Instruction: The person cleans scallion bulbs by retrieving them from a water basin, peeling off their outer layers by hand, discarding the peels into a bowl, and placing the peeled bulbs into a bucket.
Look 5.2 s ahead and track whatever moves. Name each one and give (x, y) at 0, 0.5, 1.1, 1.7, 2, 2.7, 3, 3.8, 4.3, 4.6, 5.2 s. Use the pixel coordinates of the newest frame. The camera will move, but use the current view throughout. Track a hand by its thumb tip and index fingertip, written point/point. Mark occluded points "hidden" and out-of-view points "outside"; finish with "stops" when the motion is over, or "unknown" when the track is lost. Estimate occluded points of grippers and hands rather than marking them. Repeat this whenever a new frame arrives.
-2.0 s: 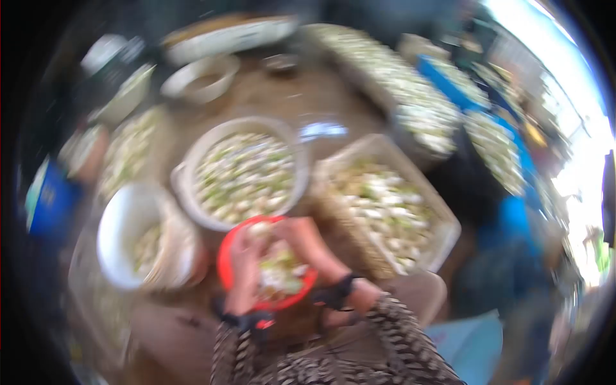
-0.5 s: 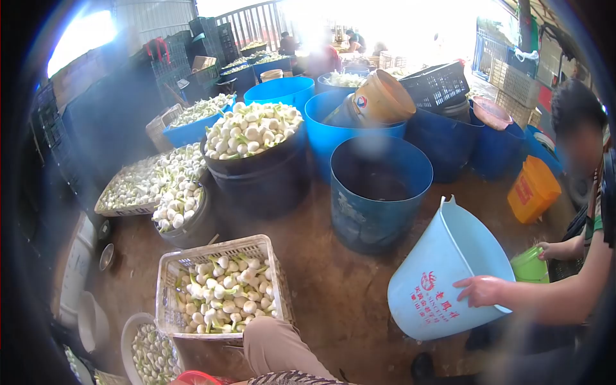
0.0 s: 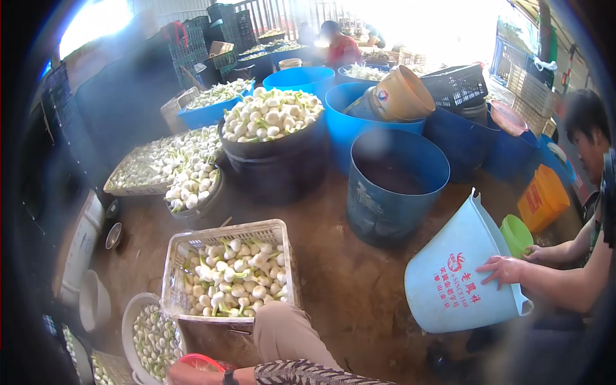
left hand: outside/(166, 381) outside/(165, 383) outside outside outside outside outside/(170, 384) outside outside/(174, 376) outside/(176, 380) (167, 382)/(170, 373)
right hand: (174, 379)/(174, 377) (184, 384)/(191, 384) (176, 373)/(177, 374) outside outside (155, 343)/(157, 341) (163, 342)/(166, 340) outside/(188, 384) (189, 384)/outside (183, 383)/(186, 384) (172, 356)/(177, 362)

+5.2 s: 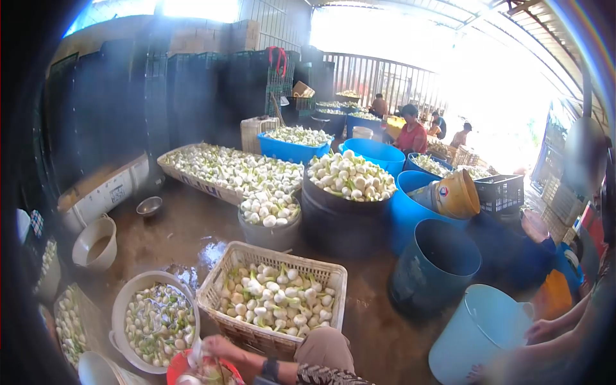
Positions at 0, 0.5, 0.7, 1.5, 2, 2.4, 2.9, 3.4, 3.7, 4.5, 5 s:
white scallion bulb with green stem: (189, 380) outside outside (163, 382) (157, 384) (168, 380) (169, 379) (122, 367) hidden hidden hidden
white scallion bulb with green stem: hidden hidden hidden hidden hidden hidden hidden hidden hidden (152, 321) (177, 380)
left hand: (188, 367)/(193, 360) outside/(174, 382) (174, 384)/(174, 377) (166, 384)/(157, 378) outside/(152, 379) outside/(164, 377) (164, 377)/(164, 372) outside (174, 380)/(174, 378) (153, 346)/(148, 343) (169, 378)/(173, 371)
right hand: (199, 345)/(200, 352) (302, 188)/(299, 191) (289, 181)/(288, 181) (168, 379)/(174, 379) (170, 374)/(173, 372) (171, 373)/(176, 374) (166, 373)/(166, 372) (125, 360)/(122, 359) (118, 342)/(117, 340) (148, 320)/(152, 322) (184, 373)/(184, 371)

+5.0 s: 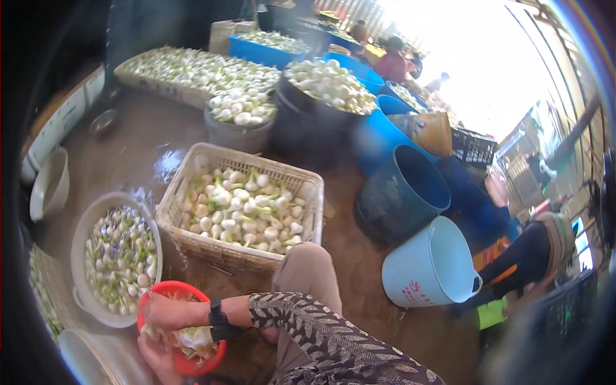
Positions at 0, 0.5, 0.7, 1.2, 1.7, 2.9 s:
white scallion bulb with green stem: (152, 332) (166, 335) (173, 337) (193, 340) (191, 338) (164, 334)
left hand: (142, 332)/(144, 321) (180, 337)/(185, 330) (201, 353)/(191, 337) (217, 355)/(201, 338) (210, 351)/(195, 335) (162, 338)/(154, 320)
right hand: (157, 321)/(157, 318) (190, 338)/(190, 333) (187, 334)/(188, 327) (193, 334)/(193, 326) (192, 337)/(192, 326) (177, 295)/(173, 300)

